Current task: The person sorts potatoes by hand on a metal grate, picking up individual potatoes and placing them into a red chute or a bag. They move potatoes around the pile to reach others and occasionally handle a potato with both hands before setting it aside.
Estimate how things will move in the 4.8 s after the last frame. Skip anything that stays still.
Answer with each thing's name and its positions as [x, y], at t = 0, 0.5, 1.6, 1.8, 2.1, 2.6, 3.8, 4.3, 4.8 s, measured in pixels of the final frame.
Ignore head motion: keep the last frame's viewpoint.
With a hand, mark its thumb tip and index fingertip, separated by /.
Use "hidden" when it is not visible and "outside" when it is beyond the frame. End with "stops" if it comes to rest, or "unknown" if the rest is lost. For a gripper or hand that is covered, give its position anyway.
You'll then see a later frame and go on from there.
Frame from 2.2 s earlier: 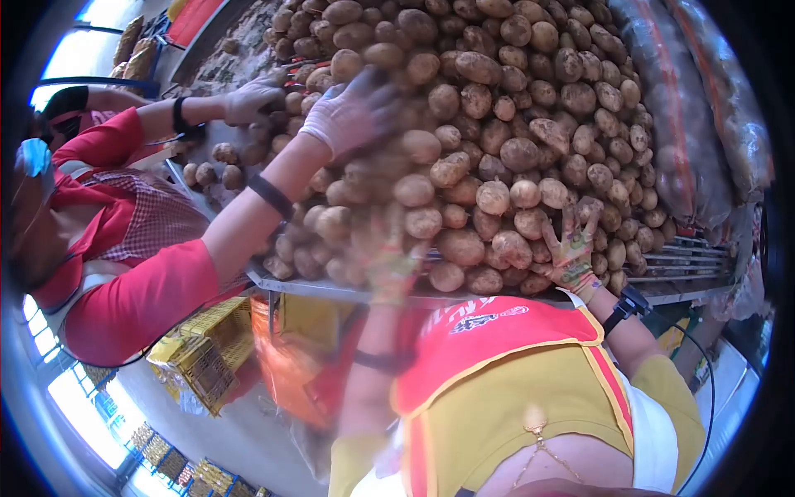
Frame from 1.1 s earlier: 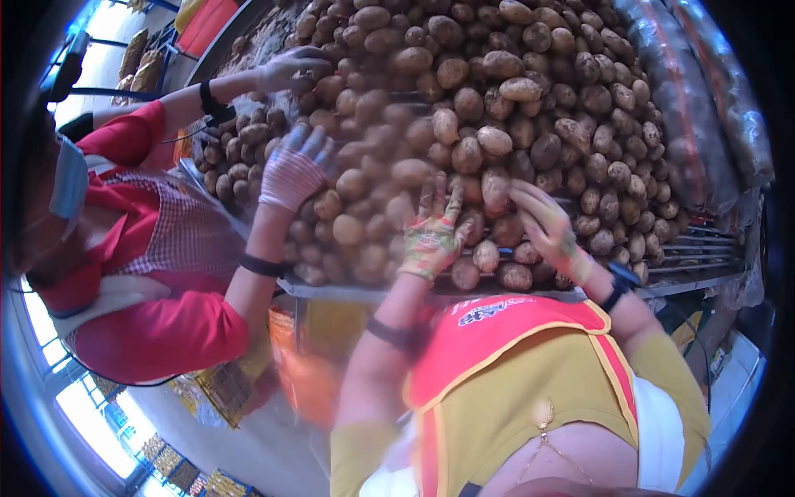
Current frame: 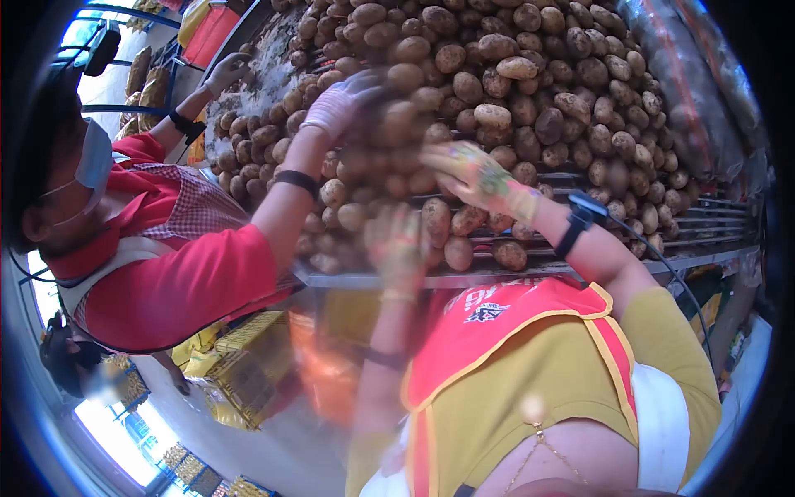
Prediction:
small bunch of potatoes: hidden hidden [564, 163] [534, 157] [460, 197] [428, 204] [394, 176] [357, 290] [407, 400]
left hand: [423, 230]/[404, 201] [409, 209]/[402, 206] [411, 192]/[398, 170] [468, 194]/[483, 193] [433, 175]/[469, 183] [410, 194]/[434, 205] [368, 168]/[395, 165] [331, 302]/[341, 267] [398, 413]/[396, 401]
right hand: [441, 177]/[428, 161] [568, 175]/[560, 148] [594, 145]/[562, 136] [545, 155]/[531, 142] [532, 164]/[552, 122] [448, 86]/[449, 78] [448, 145]/[442, 119] [332, 170]/[326, 163] [326, 182]/[327, 172]

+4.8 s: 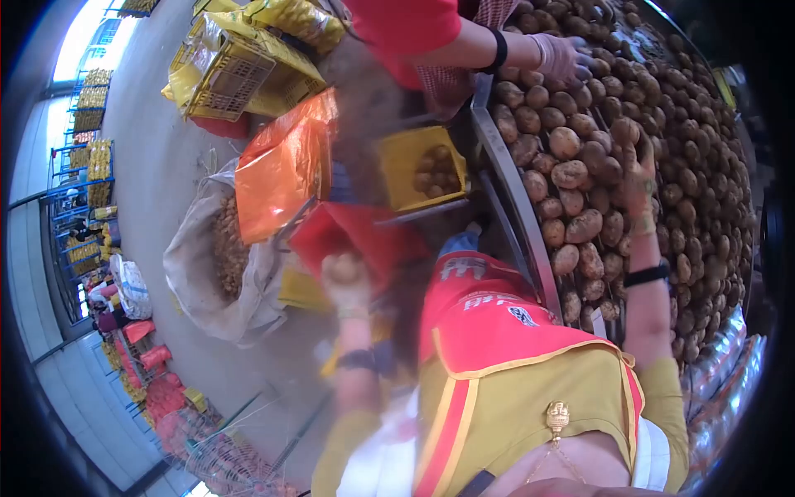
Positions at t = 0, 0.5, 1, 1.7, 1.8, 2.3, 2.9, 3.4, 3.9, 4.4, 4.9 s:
small bunch of potatoes: [343, 270] [469, 288] [293, 283] hidden hidden hidden hidden hidden hidden hidden hidden
left hand: [322, 269]/[335, 258] [450, 273]/[461, 276] [268, 283]/[278, 274] [556, 225]/[563, 177] [565, 205]/[563, 156] [556, 176]/[553, 163] [494, 209]/[510, 212] [415, 264]/[435, 257] [560, 284]/[580, 251] [579, 264]/[606, 250] [660, 167]/[669, 163]
right hand: [630, 135]/[624, 128] [580, 325]/[567, 276] [594, 330]/[588, 314] [596, 407]/[612, 416] [595, 400]/[611, 409] [590, 347]/[615, 351] [583, 342]/[609, 328] [575, 339]/[604, 319] [568, 339]/[615, 327] [578, 297]/[618, 271] [672, 202]/[681, 197]

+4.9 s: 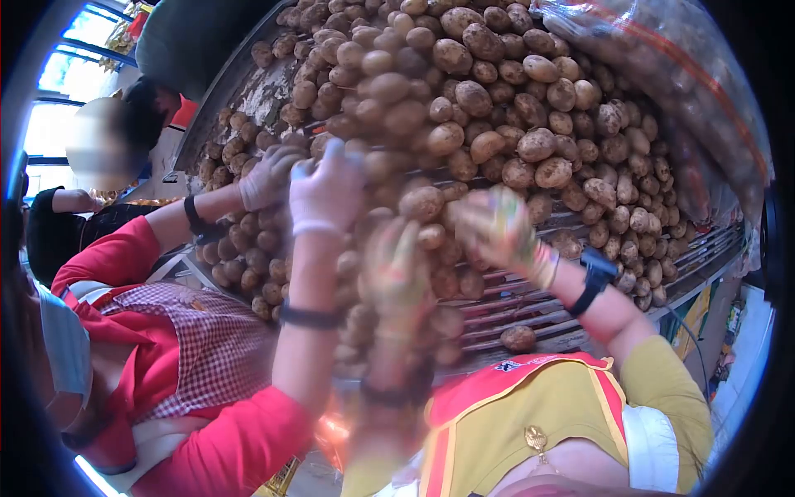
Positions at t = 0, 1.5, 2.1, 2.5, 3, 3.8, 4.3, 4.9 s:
handful of small potatoes: hidden [498, 253] [460, 265] [440, 411] [456, 456] outside hidden hidden
left hand: [414, 246]/[410, 224] [500, 222]/[507, 210] [427, 249]/[455, 241] [416, 406]/[429, 405] [444, 465]/[443, 455] outside [540, 364]/[531, 347] [508, 344]/[508, 327]
right hand: [461, 234]/[458, 213] [528, 234]/[519, 207] [505, 165]/[509, 158] [517, 224]/[504, 208] [533, 265]/[520, 244] [575, 316]/[558, 307] [638, 312]/[640, 295] [662, 259]/[676, 245]

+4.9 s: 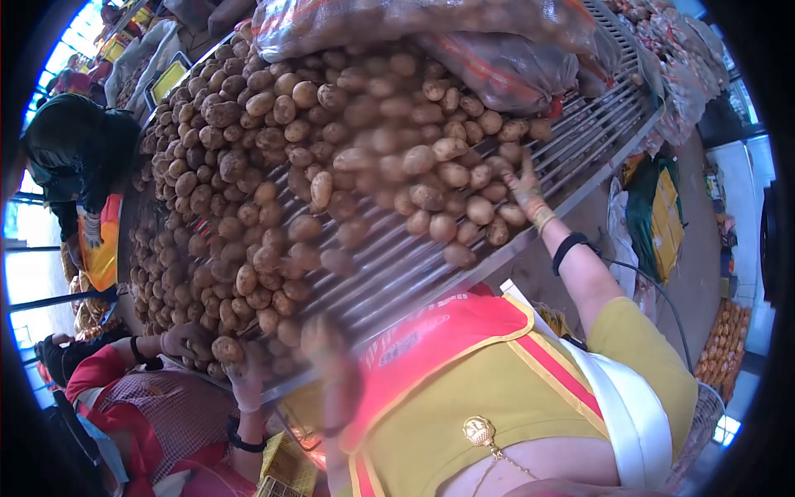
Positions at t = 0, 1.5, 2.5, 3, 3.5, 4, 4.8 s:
left hand: [335, 325]/[327, 310] [369, 272]/[365, 260] [335, 250]/[329, 241] [325, 241]/[319, 231] [317, 207]/[308, 198] [298, 196]/[293, 171] [316, 202]/[295, 173]
right hand: [503, 170]/[521, 145] [423, 215]/[414, 201] [407, 225]/[390, 213] [335, 244]/[333, 230] [385, 231]/[373, 222] [364, 182]/[349, 191] [368, 219]/[360, 218]

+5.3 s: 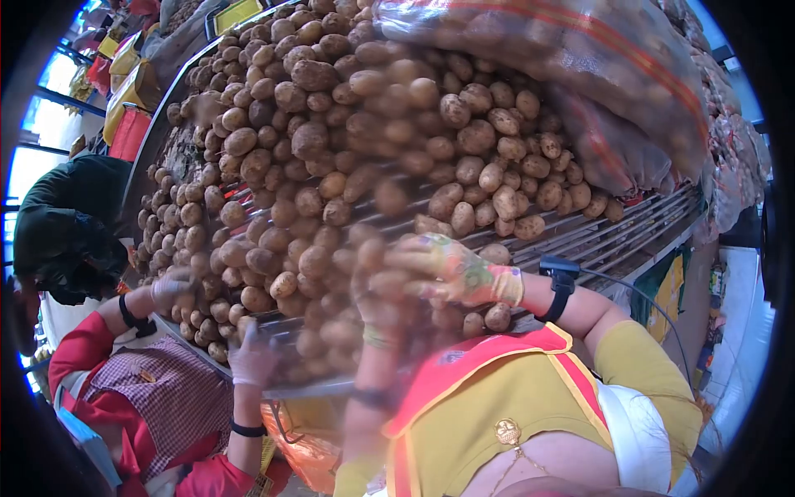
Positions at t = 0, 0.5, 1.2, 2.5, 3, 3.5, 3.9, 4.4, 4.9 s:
handful of small potatoes: [385, 276] [384, 283] [389, 295] [389, 302] [391, 302] [380, 297] [378, 297] [375, 311] [399, 345]
left hand: [357, 272]/[377, 249] [350, 276]/[379, 257] [358, 283]/[381, 267] [346, 292]/[376, 274] [356, 291]/[368, 273] [346, 287]/[381, 277] [347, 285]/[384, 278] [338, 305]/[367, 288] [359, 343]/[390, 321]
right hand: [415, 284]/[394, 250] [436, 150]/[427, 110] [375, 253]/[381, 240] [402, 159]/[393, 146] [411, 132]/[400, 111] [422, 138]/[397, 111] [425, 148]/[400, 127] [436, 154]/[428, 116] [398, 215]/[379, 194]

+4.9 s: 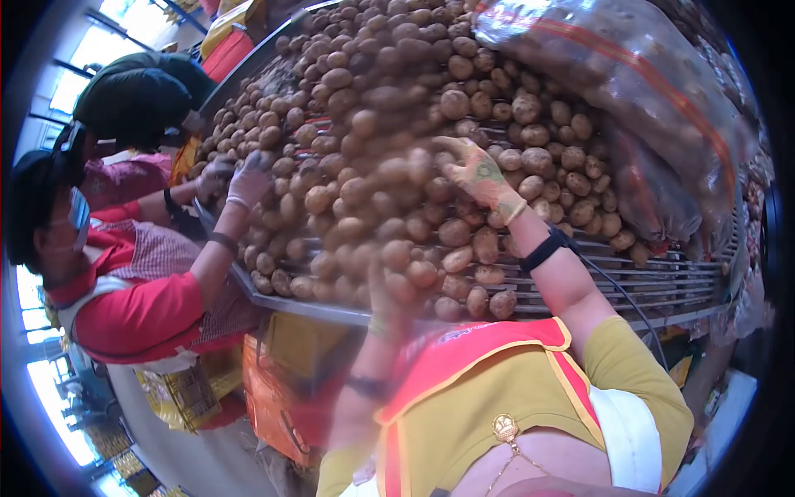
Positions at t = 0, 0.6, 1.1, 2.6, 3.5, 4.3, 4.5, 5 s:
handful of small potatoes: [406, 270] [359, 298] [365, 271] [334, 412] hidden hidden hidden hidden
pair of small potatoes: hidden hidden [413, 106] [316, 371] hidden hidden hidden hidden
large dark potato: hidden hidden hidden hidden [467, 191] [453, 191] [435, 208] [409, 215]
left hand: [374, 252]/[408, 245] [327, 301]/[354, 283] [333, 264]/[359, 253] [321, 418]/[322, 410] [425, 282]/[425, 255] [371, 227]/[356, 205] [372, 257]/[364, 237] [402, 267]/[384, 232]
right hand: [446, 162]/[437, 141] [357, 180]/[348, 159] [411, 119]/[407, 103] [308, 368]/[313, 368] [520, 281]/[530, 253] [446, 213]/[449, 175] [444, 219]/[443, 193] [512, 250]/[526, 213]

